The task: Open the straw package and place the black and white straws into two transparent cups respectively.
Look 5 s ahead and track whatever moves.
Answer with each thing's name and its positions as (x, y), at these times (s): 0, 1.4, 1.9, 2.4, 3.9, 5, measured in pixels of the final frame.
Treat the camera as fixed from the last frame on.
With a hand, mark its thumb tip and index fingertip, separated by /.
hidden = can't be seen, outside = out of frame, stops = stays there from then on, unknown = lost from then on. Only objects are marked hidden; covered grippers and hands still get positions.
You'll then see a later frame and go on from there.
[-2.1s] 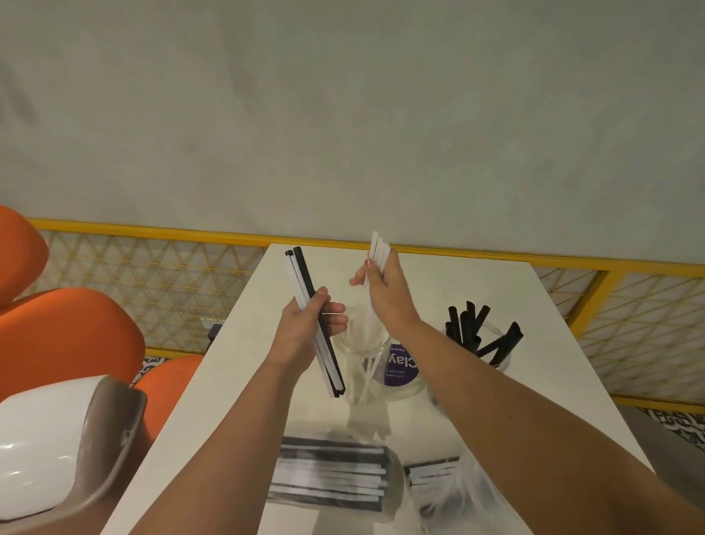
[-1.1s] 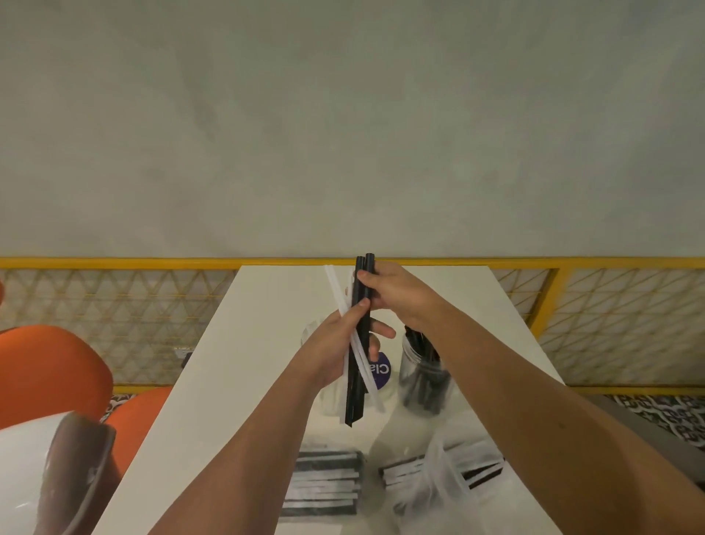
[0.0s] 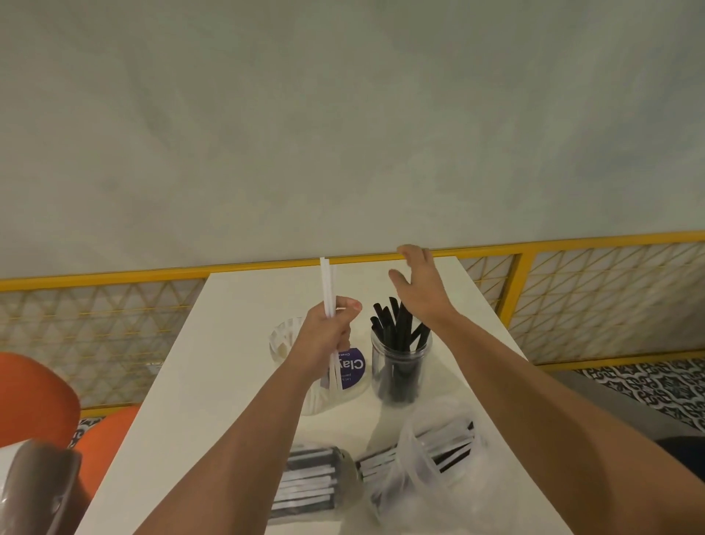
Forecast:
clear plastic straw bag: (430, 463) (430, 463) (430, 463) (445, 458) (469, 459) (428, 467)
bundle of black and white straws: hidden hidden hidden (442, 459) (437, 441) (414, 373)
left hand: (358, 305)/(358, 308) (270, 334)/(274, 310) (406, 379)/(415, 381) (431, 450)/(432, 439) (421, 461)/(420, 446) (436, 377)/(444, 372)
right hand: (393, 268)/(397, 248) (317, 301)/(316, 289) (422, 385)/(422, 394) (467, 448)/(446, 424) (474, 444)/(466, 417) (416, 332)/(416, 336)

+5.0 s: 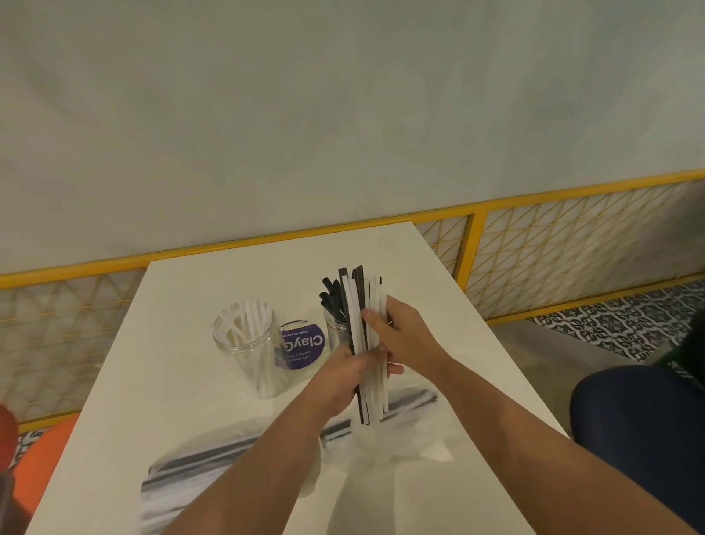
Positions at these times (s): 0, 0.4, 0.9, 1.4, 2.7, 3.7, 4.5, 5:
bundle of black and white straws: (366, 344) (342, 339) (265, 321) (179, 334) (255, 319) (281, 321) (288, 296) (260, 264)
bunch of white straws: hidden hidden (313, 294) (253, 248) hidden hidden hidden hidden
bunch of black straws: hidden hidden hidden hidden (295, 265) (361, 218) hidden hidden
left hand: (387, 346)/(396, 340) (366, 330)/(373, 331) (289, 304)/(303, 308) (200, 307)/(213, 323) (276, 299)/(288, 316) (293, 297)/(296, 322) (299, 296)/(310, 309) (247, 319)/(223, 287)
right hand: (365, 304)/(365, 307) (342, 293)/(346, 308) (304, 252)/(299, 263) (252, 221)/(249, 225) (230, 217)/(239, 222) (355, 165)/(350, 170) (266, 260)/(267, 248) (262, 223)/(252, 228)

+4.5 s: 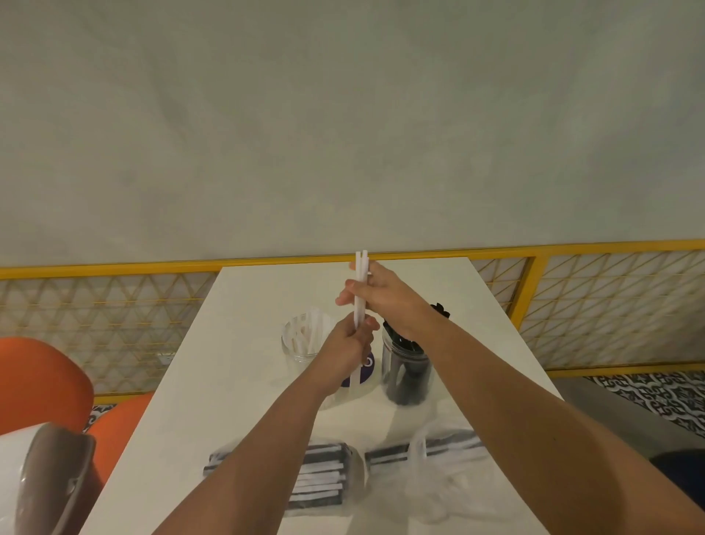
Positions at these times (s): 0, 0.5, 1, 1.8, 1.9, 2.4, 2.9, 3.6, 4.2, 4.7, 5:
clear plastic straw bag: (443, 469) (443, 469) (443, 469) (443, 469) (443, 469) (470, 449) (457, 446) (455, 447) (476, 430) (455, 447) (428, 467)
bundle of black and white straws: (359, 314) (339, 282) hidden hidden hidden hidden hidden hidden hidden hidden hidden
bundle of black and white straws: (424, 450) (424, 450) (424, 450) (424, 450) (424, 450) (424, 450) (431, 428) (426, 428) (447, 392) (428, 371) (404, 363)
left hand: (369, 315)/(377, 329) (316, 331)/(297, 298) (303, 327)/(289, 301) (443, 406)/(452, 400) (452, 435)/(458, 431) (428, 479)/(438, 423) (431, 466)/(437, 420) (413, 452)/(424, 429) (450, 430)/(439, 401) (418, 365)/(419, 375) (400, 340)/(396, 349)
right hand: (345, 278)/(345, 268) (346, 245)/(338, 249) (309, 311)/(316, 299) (454, 419)/(451, 388) (466, 446)/(464, 396) (474, 420)/(463, 415) (465, 432)/(459, 417) (466, 443)/(461, 444) (485, 411)/(467, 393) (506, 430)/(484, 436) (476, 422)/(469, 398)

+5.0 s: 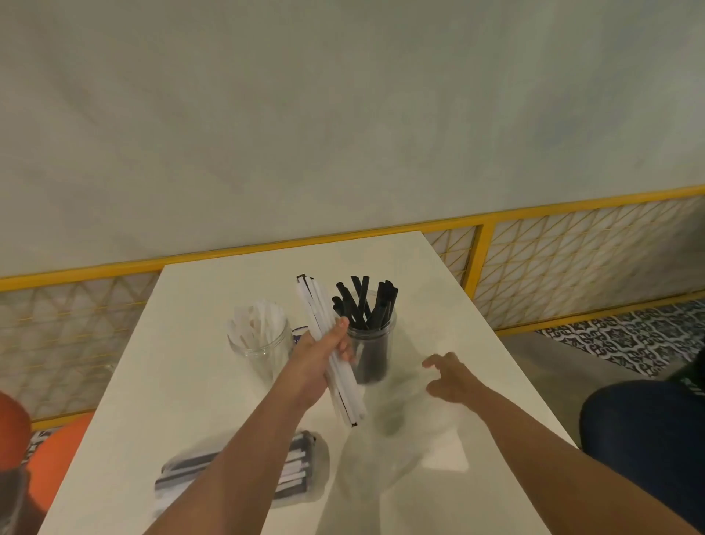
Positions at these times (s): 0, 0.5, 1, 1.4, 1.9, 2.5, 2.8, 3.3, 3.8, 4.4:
bundle of black and white straws: (329, 350) (327, 354) (306, 361) (274, 355) (198, 352) (207, 353) (232, 347) (277, 341) (306, 328) (283, 339)
bunch of white straws: hidden hidden hidden (312, 334) (272, 260) hidden hidden hidden hidden hidden
bunch of black straws: hidden hidden hidden hidden hidden hidden hidden (338, 256) (372, 284) (382, 230)
left hand: (349, 321)/(345, 332) (349, 330)/(353, 334) (322, 319)/(337, 330) (293, 314)/(309, 318) (215, 316)/(225, 320) (228, 315)/(245, 314) (251, 306)/(266, 310) (302, 305)/(318, 311) (333, 297)/(333, 316) (305, 299)/(301, 325)
right hand: (431, 389)/(425, 368) (313, 317)/(328, 320) (312, 308)/(316, 319) (300, 289)/(300, 301) (282, 223)/(271, 225) (243, 285)/(245, 270) (230, 268)/(246, 286) (321, 177)/(318, 188) (314, 235)/(311, 245) (390, 171)/(383, 175)

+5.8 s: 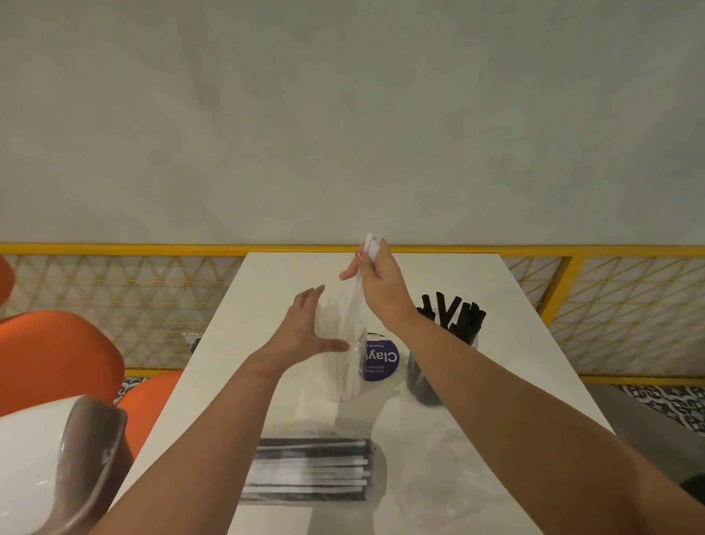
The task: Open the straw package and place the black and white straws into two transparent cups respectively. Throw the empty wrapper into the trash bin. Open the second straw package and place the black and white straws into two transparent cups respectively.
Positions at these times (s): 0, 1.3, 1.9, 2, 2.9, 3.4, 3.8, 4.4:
clear plastic straw bag: hidden (461, 484) (355, 394) (315, 392) outside (1, 497) hidden hidden
clear package of black and white straws: (306, 469) (306, 469) (306, 469) (306, 469) (306, 469) (306, 469) (306, 469) (337, 461)
white trash bin swing lid: (33, 463) (33, 463) (33, 463) (33, 463) (33, 463) (18, 423) (7, 477) (7, 477)
left hand: (351, 344)/(321, 285) (400, 387)/(384, 356) (370, 390)/(323, 321) (324, 383)/(290, 317) outside (62, 487)/(63, 484) (22, 454)/(19, 455) (293, 468)/(273, 422)
right hand: (361, 251)/(351, 258) (463, 485)/(426, 429) (342, 336)/(331, 341) (304, 331)/(295, 330) outside (103, 438)/(89, 421) (153, 420)/(144, 401) (296, 473)/(298, 412)

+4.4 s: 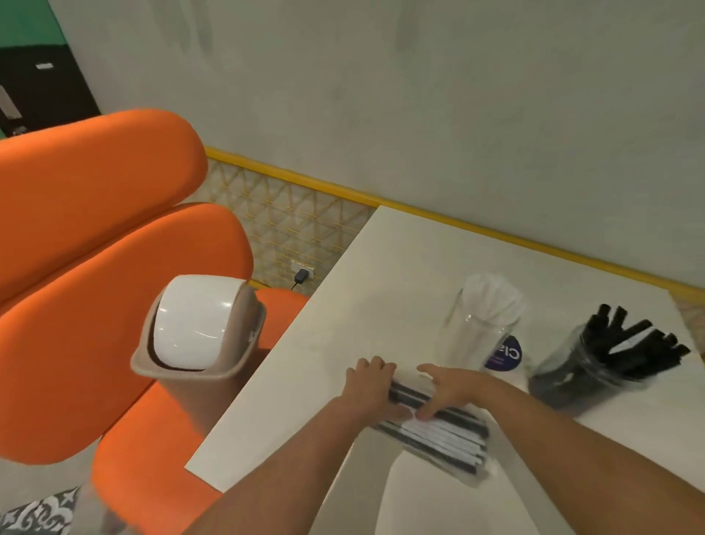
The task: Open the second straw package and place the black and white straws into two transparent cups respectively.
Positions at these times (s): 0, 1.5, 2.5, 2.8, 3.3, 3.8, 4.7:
clear package of black and white straws: (424, 425) (474, 417) (477, 424) (477, 408) (477, 414) (461, 395) (449, 408)
left hand: (410, 413)/(394, 366) (520, 397)/(518, 404) (513, 392)/(502, 391) (498, 374)/(486, 374) (504, 326)/(510, 338) (472, 280)/(486, 299) (409, 360)/(408, 366)
right hand: (414, 419)/(416, 367) (529, 374)/(526, 375) (531, 397)/(533, 385) (552, 401)/(542, 375) (559, 364)/(536, 350) (584, 307)/(558, 360) (551, 376)/(549, 371)

